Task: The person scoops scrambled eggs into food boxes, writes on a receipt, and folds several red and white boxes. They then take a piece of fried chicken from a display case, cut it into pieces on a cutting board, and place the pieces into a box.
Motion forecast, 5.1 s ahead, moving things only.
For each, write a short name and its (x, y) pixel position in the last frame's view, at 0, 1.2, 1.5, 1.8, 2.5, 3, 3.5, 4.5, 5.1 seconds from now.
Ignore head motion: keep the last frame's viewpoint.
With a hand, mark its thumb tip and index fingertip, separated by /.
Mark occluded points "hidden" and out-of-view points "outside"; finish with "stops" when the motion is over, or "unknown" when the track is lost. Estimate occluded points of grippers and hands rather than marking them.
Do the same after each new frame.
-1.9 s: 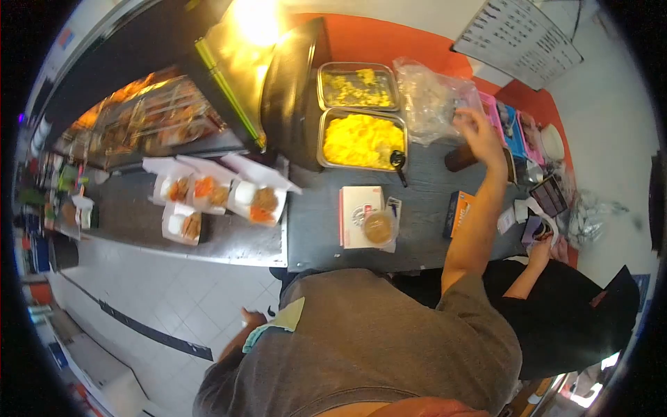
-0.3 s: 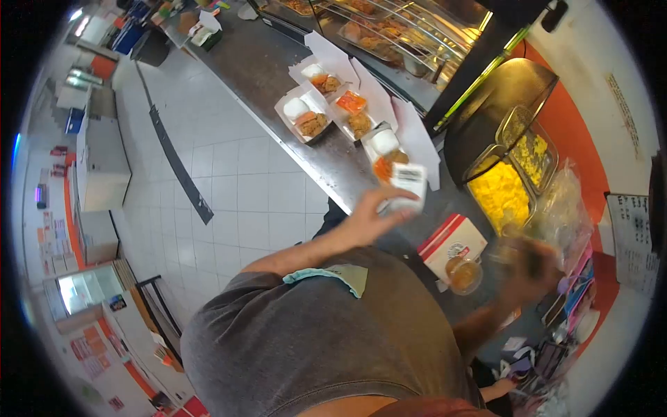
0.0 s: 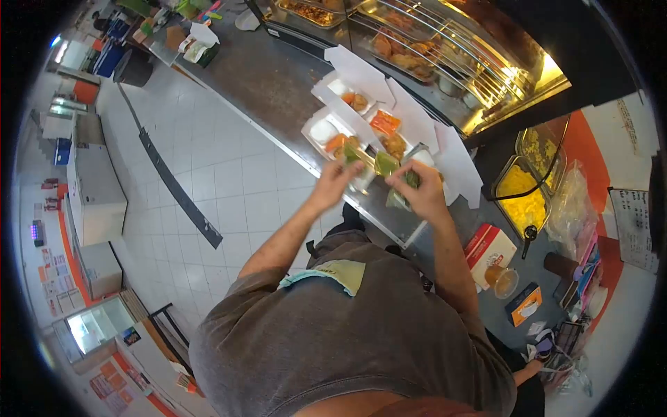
short white receipt: (362, 175) (326, 57) (320, 66) (425, 143) (505, 234) (484, 234) (425, 190) (438, 191) (452, 216)
black serving scoop: (529, 236) (529, 236) (529, 236) (529, 236) (537, 222) (530, 233) (576, 237) (560, 230) (527, 223)
green sauce sachet: (354, 154) (329, 132) stops
green sauce sachet: (387, 164) (391, 123) (391, 115) stops
clear sachet of green sauce: (407, 180) (418, 160) stops
left hand: (359, 166)/(361, 167) (337, 76)/(333, 70) (335, 89)/(333, 82) (421, 169)/(426, 157) (500, 251)/(502, 245) (482, 250)/(482, 244) (425, 208)/(425, 201) (439, 207)/(438, 202) (454, 232)/(453, 227)
right hand: (393, 180)/(397, 176) (403, 97)/(396, 95) (431, 135)/(442, 134) (558, 224)/(560, 231) (536, 237)/(534, 234) (534, 233)/(530, 231) (570, 253)/(567, 262) (554, 247)/(549, 246) (529, 237)/(528, 232)

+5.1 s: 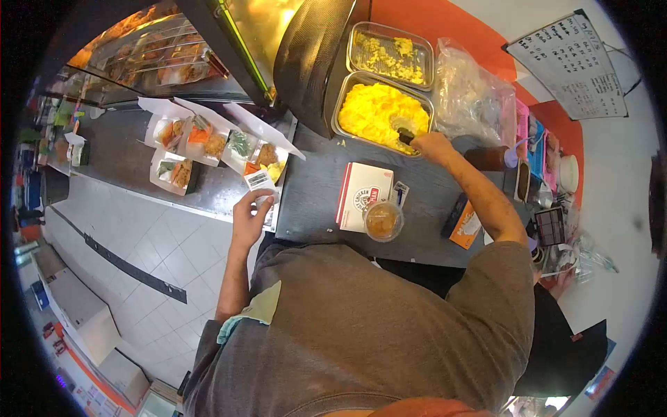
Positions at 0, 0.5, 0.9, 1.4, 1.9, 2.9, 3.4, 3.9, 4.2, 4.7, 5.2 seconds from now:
short white receipt: (261, 186) (248, 181) (212, 200) (187, 219) (241, 209) (265, 191) (225, 201) (245, 210) (235, 204) (178, 230) (155, 219)
black serving scoop: (405, 136) (421, 123) (298, 124) (209, 148) (287, 127) (420, 129) (397, 125) (412, 125) (434, 116) (179, 180) (165, 160)
left hand: (272, 200)/(271, 194) (255, 194)/(255, 188) (219, 214)/(221, 207) (192, 227)/(194, 222) (247, 223)/(249, 215) (280, 211)/(269, 186) (239, 220)/(232, 196) (259, 227)/(250, 205) (249, 220)/(238, 200) (181, 229)/(179, 222) (157, 218)/(157, 211)
right hand: (419, 148)/(416, 143) (433, 135)/(434, 137) (328, 144)/(331, 155) (219, 164)/(219, 158) (323, 148)/(325, 157) (425, 138)/(421, 136) (406, 139)/(407, 133) (422, 131)/(422, 134) (450, 133)/(452, 140) (199, 178)/(204, 182) (182, 173)/(172, 166)

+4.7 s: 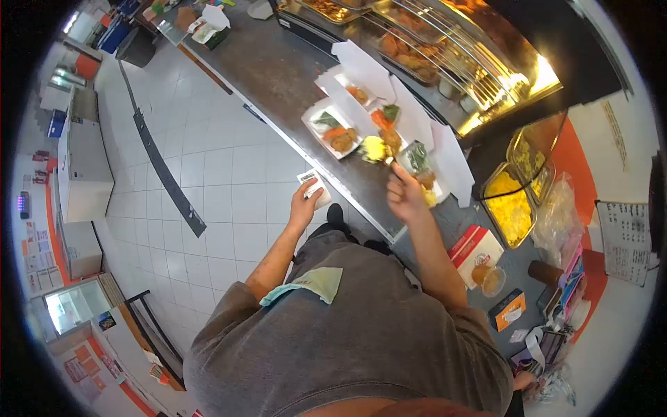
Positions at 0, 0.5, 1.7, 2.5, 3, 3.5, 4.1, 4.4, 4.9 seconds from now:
short white receipt: (314, 187) (295, 159) (404, 169) (393, 160) (387, 160) (355, 104) (303, 83) (299, 86) (294, 79)
black serving scoop: (378, 152) (357, 124) (503, 201) (505, 215) (501, 214) (532, 223) (399, 123) (368, 112) (438, 162)
small white and red meal box: (332, 129) (332, 129) (364, 133) (357, 132) (358, 131) (365, 134) (338, 136) (334, 133) (335, 129)
left hand: (322, 189)/(319, 180) (302, 160)/(301, 153) (408, 174)/(404, 159) (395, 165)/(395, 151) (390, 164)/(389, 152) (374, 119)/(358, 99) (333, 105)/(319, 75) (320, 114)/(303, 88) (304, 93)/(298, 76)
right hand: (399, 166)/(402, 173) (352, 141)/(348, 127) (520, 224)/(519, 222) (524, 230)/(520, 227) (517, 226)/(515, 225) (546, 244)/(544, 246) (417, 123)/(412, 124) (364, 117)/(363, 107) (452, 169)/(446, 175)

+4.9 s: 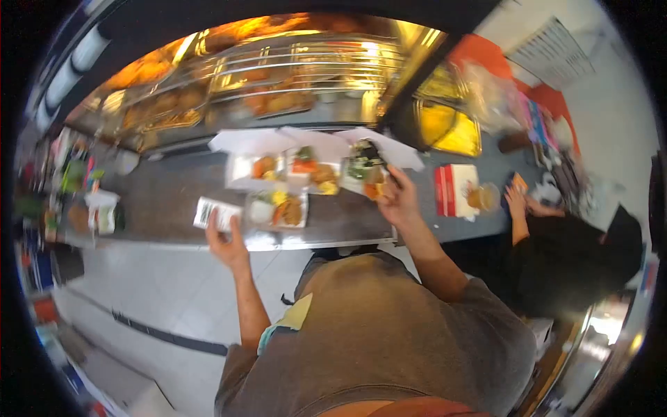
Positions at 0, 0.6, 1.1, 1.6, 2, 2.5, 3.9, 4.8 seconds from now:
short white receipt: (217, 215) (377, 209) (427, 218) (423, 214) stops
black serving scoop: (369, 152) (457, 115) stops
blue pen: hidden hidden hidden (502, 213) (445, 241) (434, 238) (434, 235) (432, 301)
left hand: (235, 218)/(217, 209) (389, 224)/(380, 197) (425, 229)/(430, 209) (423, 224)/(424, 207) (418, 229)/(421, 210) stops
right hand: (396, 167)/(396, 177) (422, 201)/(416, 204) (484, 213)/(484, 211) (491, 202)/(490, 206) (440, 228)/(438, 233) (428, 225)/(429, 230) (431, 223)/(430, 229) (430, 296)/(427, 295)

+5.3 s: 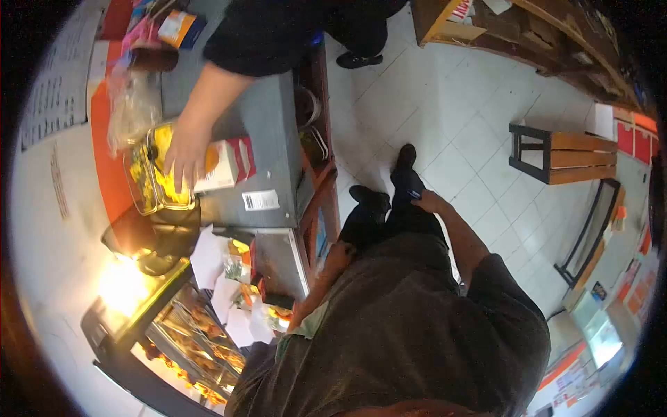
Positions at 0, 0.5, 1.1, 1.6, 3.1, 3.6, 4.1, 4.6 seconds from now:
blue pen: (415, 194) (445, 134) (389, 115) (276, 92) (229, 79) (204, 70) (191, 77) (213, 63)
long white receipt: hidden hidden (435, 133) (275, 107) (224, 99) (218, 102) (205, 104) (205, 104)
stacked white and red chicken boxes: (221, 164) (221, 164) (221, 164) (202, 169) (178, 84) (181, 83) (176, 84) (174, 87)
left hand: (353, 249)/(349, 241) (346, 117)/(342, 111) (416, 128)/(413, 127) (207, 169)/(196, 186) (242, 91)/(221, 96) (237, 87)/(211, 101) (228, 93)/(202, 106) (232, 123)/(199, 134)
right hand: (409, 204)/(423, 201) (448, 131)/(446, 132) (444, 124)/(446, 121) (277, 109)/(281, 106) (229, 83)/(233, 77) (211, 90)/(206, 62) (199, 97)/(184, 59) (213, 83)/(217, 68)

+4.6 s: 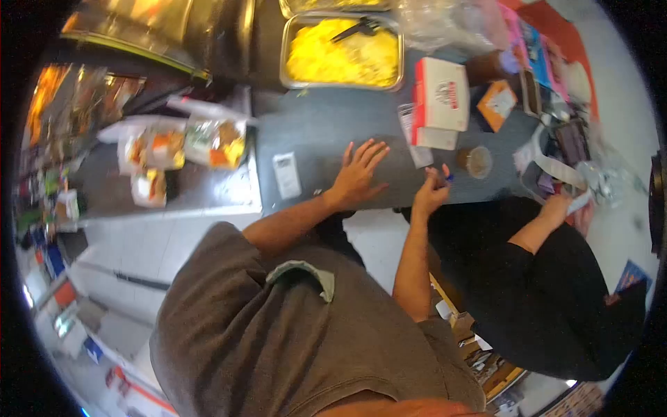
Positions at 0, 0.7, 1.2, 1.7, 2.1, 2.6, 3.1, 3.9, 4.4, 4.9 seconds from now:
blue pen: (446, 178) (331, 186) (330, 191) (341, 186) (300, 154) (304, 149) (308, 143) stops
large red-lidded meal box: (216, 143) (216, 143) (216, 143) (216, 143) (216, 143) (216, 143) (233, 139) (266, 147) (270, 146) (263, 145)
left hand: (383, 185)/(383, 147) (312, 181)/(302, 159) (306, 180)/(302, 157) (307, 180)/(303, 157) (307, 180)/(292, 151) (229, 191)/(210, 180) (194, 186)/(183, 171) (221, 159)/(226, 152) (228, 154)/(232, 142) (248, 173)/(264, 145)
right hand: (428, 169)/(439, 166) (321, 173)/(321, 173) (324, 175)/(325, 184) (332, 171)/(330, 180) (314, 156)/(303, 144) (225, 142)/(223, 104) (250, 168)/(233, 151) (283, 139)/(291, 135) (290, 145)/(300, 135) (276, 174)/(264, 151)

